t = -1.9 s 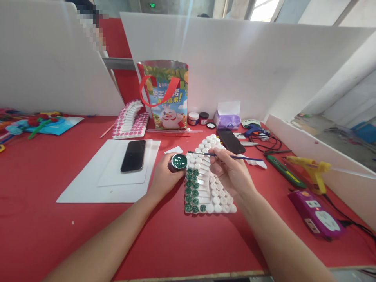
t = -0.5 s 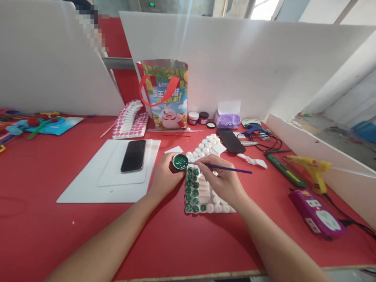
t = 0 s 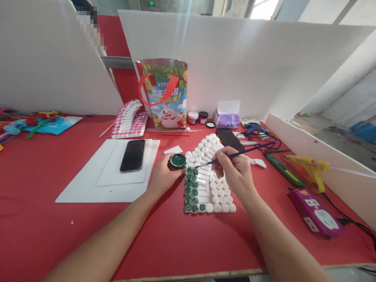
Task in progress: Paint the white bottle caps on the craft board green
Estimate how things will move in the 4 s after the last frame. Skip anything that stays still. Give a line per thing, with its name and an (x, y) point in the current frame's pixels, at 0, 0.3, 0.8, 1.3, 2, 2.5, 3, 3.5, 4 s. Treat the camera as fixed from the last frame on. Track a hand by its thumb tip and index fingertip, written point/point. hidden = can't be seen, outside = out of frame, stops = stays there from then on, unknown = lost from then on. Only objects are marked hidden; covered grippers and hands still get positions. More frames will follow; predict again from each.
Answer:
blue paintbrush: (235, 155) (244, 153) (235, 156) (233, 156) (234, 156) (233, 156) (229, 159) (224, 165) (223, 166)
right hand: (217, 152)/(217, 163) (225, 149)/(223, 159) (217, 153)/(216, 165) (216, 154)/(215, 168) (216, 153)/(215, 166) (217, 153)/(215, 165) (211, 157)/(210, 169) (204, 163)/(204, 174) (202, 164)/(202, 174)

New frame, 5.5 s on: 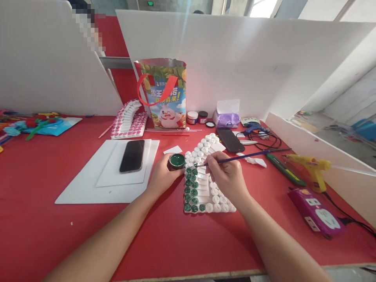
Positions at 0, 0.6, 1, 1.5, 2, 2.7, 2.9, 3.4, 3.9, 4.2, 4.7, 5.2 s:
blue paintbrush: (229, 159) (229, 159) (231, 158) (233, 154) (232, 155) (271, 163) (254, 210) (245, 225) (250, 224) (250, 225) (251, 234) (248, 237)
craft board with white and green bottle caps: (206, 179) (206, 179) (206, 179) (206, 179) (206, 179) (206, 179) (206, 179) (206, 179) (211, 181) (211, 184) (209, 186) (203, 188)
left hand: (186, 168)/(180, 158) (186, 169)/(180, 158) (186, 168)/(180, 158) (186, 168)/(180, 158) (186, 168)/(180, 158) (172, 169)/(167, 150) (164, 166)/(161, 146) (175, 191)/(178, 185) (169, 194)/(172, 190) (173, 197)/(177, 194) (180, 211)/(180, 203) (170, 215)/(171, 203)
right hand: (209, 157)/(209, 169) (210, 157)/(210, 168) (212, 154)/(212, 166) (212, 150)/(212, 165) (210, 151)/(211, 166) (236, 140)/(224, 146) (246, 188)/(236, 186) (232, 207)/(230, 203) (238, 205)/(233, 205) (238, 206)/(233, 205) (237, 211)/(232, 211) (233, 217)/(225, 216)

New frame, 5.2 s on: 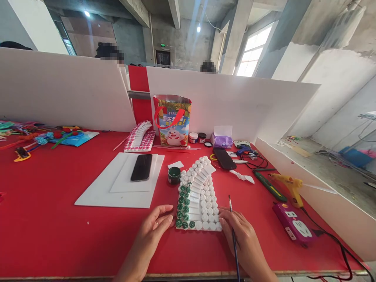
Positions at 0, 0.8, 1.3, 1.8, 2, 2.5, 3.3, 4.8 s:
blue paintbrush: (234, 236) (221, 171) (218, 173) (219, 174) (217, 176) (216, 178) (216, 181) (218, 178)
left hand: (174, 215)/(173, 209) (162, 171)/(168, 166) (163, 167)/(168, 162) stops
right hand: (223, 220)/(217, 220) (210, 164)/(212, 175) (205, 169)/(207, 181) (205, 169)/(206, 181) (201, 172)/(204, 183) (202, 172)/(203, 181) (199, 176)/(201, 187) (203, 171)/(205, 183)

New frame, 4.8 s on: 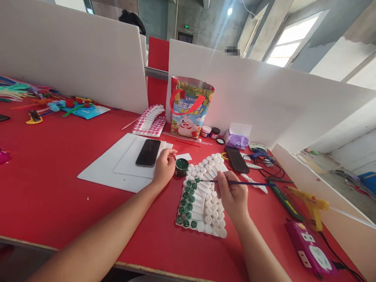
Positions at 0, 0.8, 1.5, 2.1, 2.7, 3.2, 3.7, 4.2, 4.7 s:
blue paintbrush: (235, 183) (233, 181) (232, 180) (229, 153) (219, 161) stops
right hand: (219, 172)/(217, 184) (218, 171)/(216, 184) (215, 171)/(213, 178) (212, 159)/(213, 167) (206, 164)/(207, 171) stops

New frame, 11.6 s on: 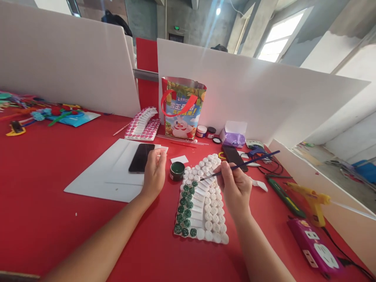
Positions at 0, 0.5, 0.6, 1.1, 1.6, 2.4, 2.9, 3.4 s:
blue paintbrush: (239, 166) (224, 166) (224, 168) (226, 169) (222, 167) (231, 168) (226, 168) (223, 167)
left hand: (165, 153)/(168, 153) (174, 158)/(174, 155) (174, 158)/(174, 155) (178, 161)/(175, 156) stops
right hand: (224, 162)/(216, 175) (206, 169)/(205, 184) (207, 168)/(205, 183) (208, 168)/(205, 178) (208, 168)/(208, 177) (213, 167)/(212, 176) (210, 167)/(210, 178) (210, 167)/(211, 180)

